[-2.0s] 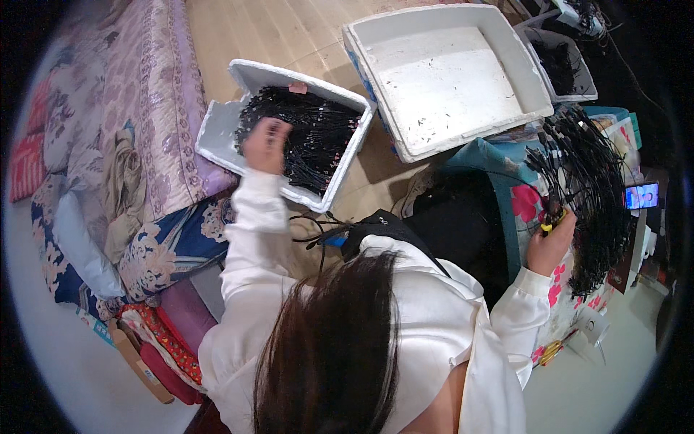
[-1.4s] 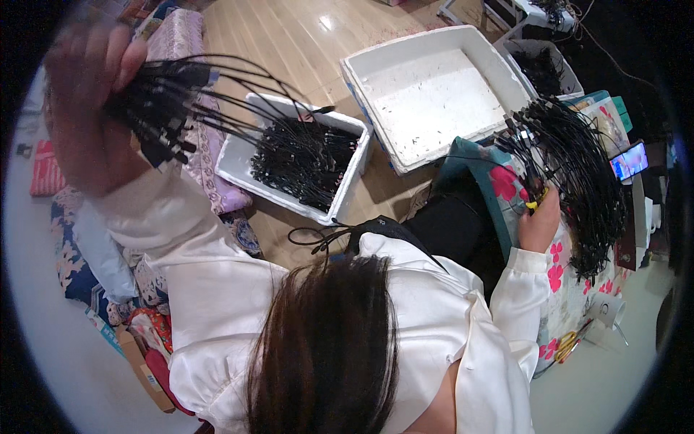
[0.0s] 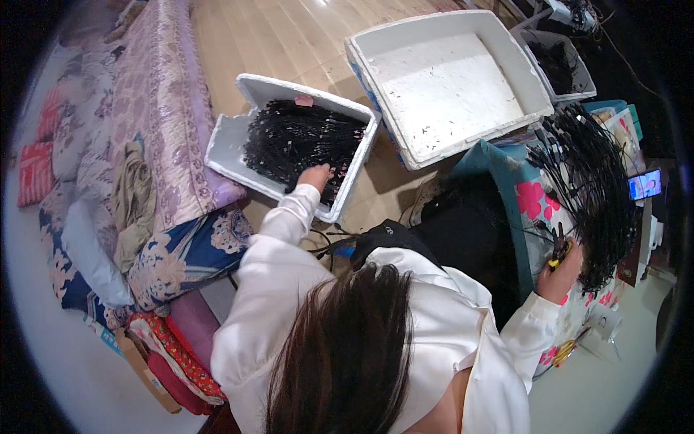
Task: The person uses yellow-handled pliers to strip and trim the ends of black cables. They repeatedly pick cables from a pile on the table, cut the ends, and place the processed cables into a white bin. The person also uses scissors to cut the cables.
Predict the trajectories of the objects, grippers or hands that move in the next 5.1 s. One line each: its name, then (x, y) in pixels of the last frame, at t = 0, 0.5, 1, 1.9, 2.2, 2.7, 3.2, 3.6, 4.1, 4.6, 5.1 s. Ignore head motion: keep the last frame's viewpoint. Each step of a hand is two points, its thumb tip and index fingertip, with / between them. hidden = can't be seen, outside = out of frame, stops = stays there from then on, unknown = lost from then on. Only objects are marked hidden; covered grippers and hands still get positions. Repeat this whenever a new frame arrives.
yellow-handled pliers: (558, 250) (567, 271) (569, 278) (569, 286) (549, 327) (554, 327) (551, 321) (551, 322) (548, 326) (547, 329) (546, 323)
small bunch of black cables: hidden hidden hidden (549, 249) (545, 224) (571, 296) (563, 310) (562, 310) (563, 313) (564, 312) (562, 320)
left hand: (333, 175)/(325, 172) (309, 171)/(307, 155) (265, 145)/(264, 142) (501, 207)/(510, 205) (550, 245)/(558, 242) (569, 306)/(569, 301) (561, 319)/(564, 313) (561, 321)/(558, 316) (561, 325)/(556, 323) (563, 311)/(568, 305) (561, 317)/(568, 316)
right hand: (554, 262)/(571, 238) (560, 278)/(577, 254) (564, 282)/(580, 258) (556, 289)/(578, 280) (539, 325)/(556, 319) (545, 326)/(555, 316) (541, 322)/(550, 312) (540, 326)/(549, 317) (537, 328)/(544, 321) (538, 327)/(541, 319) (535, 324)/(544, 313)

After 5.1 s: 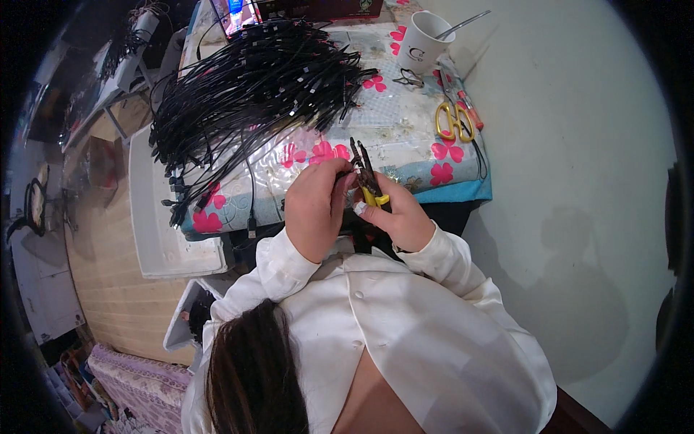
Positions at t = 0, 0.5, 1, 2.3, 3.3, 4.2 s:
yellow-handled pliers: (369, 182) (369, 182) (373, 179) (375, 183) (380, 181) (409, 139)
small bunch of black cables: (340, 182) (341, 191) (347, 186) (331, 189) (337, 182) (316, 74)
left hand: (346, 175)/(346, 164) (355, 179)/(348, 169) (352, 177)/(353, 167) (358, 181)/(355, 175) (352, 179)/(351, 161) (370, 64)/(354, 58)
right hand: (357, 208)/(354, 185) (353, 205)/(356, 179) (359, 201)/(361, 181) (363, 210)/(361, 182) (367, 200)/(370, 186) (395, 160)/(397, 143)

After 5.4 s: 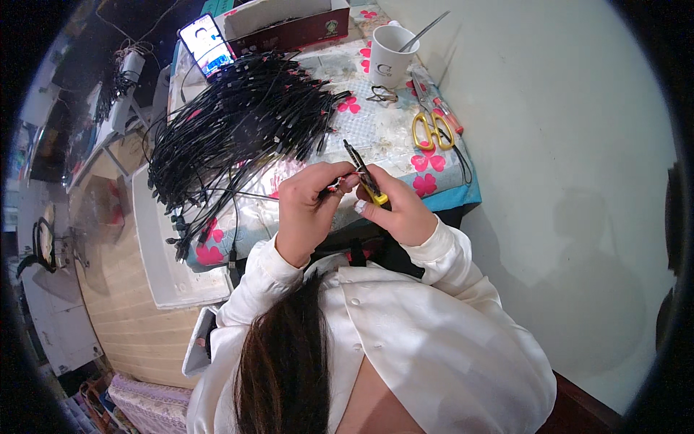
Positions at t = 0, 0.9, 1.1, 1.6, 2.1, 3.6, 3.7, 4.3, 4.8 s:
yellow-handled pliers: (368, 181) (365, 184) (366, 183) (351, 72) (372, 136) (365, 191) (365, 191) (367, 191) (362, 180)
small bunch of black cables: (323, 194) (282, 200) (283, 200) (312, 187) (287, 186) (281, 199) (282, 199) (283, 204) (266, 219)
left hand: (351, 182)/(351, 170) (346, 197)/(350, 167) (345, 195)/(350, 167) (328, 176)/(327, 164) (341, 172)/(340, 154) (343, 203)/(347, 176) (344, 203)/(347, 175) (345, 205)/(348, 176) (254, 223)/(260, 217)
right hand: (357, 209)/(356, 183) (354, 213)/(350, 187) (354, 208)/(355, 189) (341, 90)/(354, 80) (355, 155)/(359, 141) (353, 215)/(350, 191) (353, 215)/(351, 190) (356, 216)/(360, 193) (348, 195)/(351, 176)

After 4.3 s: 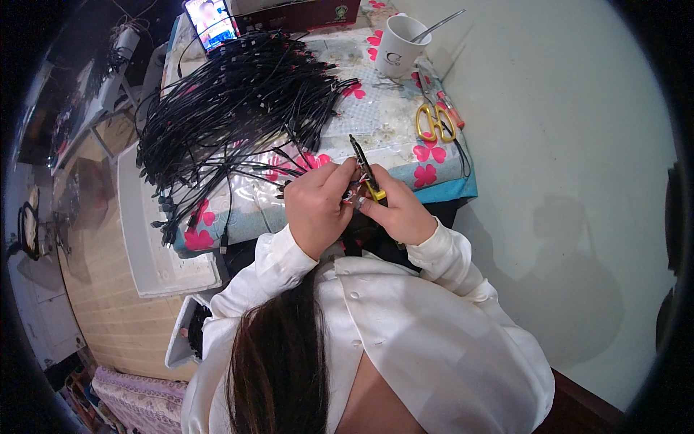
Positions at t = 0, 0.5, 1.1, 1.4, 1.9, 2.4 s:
yellow-handled pliers: (369, 178) (363, 166) (287, 177) (330, 131) (392, 148) (356, 189)
small bunch of black cables: (283, 186) (268, 200) (239, 229) (225, 240) (277, 193) (275, 196)
single black cable: hidden hidden (238, 175) (252, 169) (320, 178) (322, 197)
left hand: (347, 190)/(354, 160) (256, 203)/(262, 197) (201, 215)/(220, 214) (193, 221)/(204, 216) (329, 184)/(332, 158) (332, 195)/(334, 180)
right hand: (357, 203)/(361, 179) (349, 181)/(352, 162) (284, 195)/(266, 172) (306, 155)/(299, 133) (361, 173)/(356, 141) (354, 219)/(336, 183)

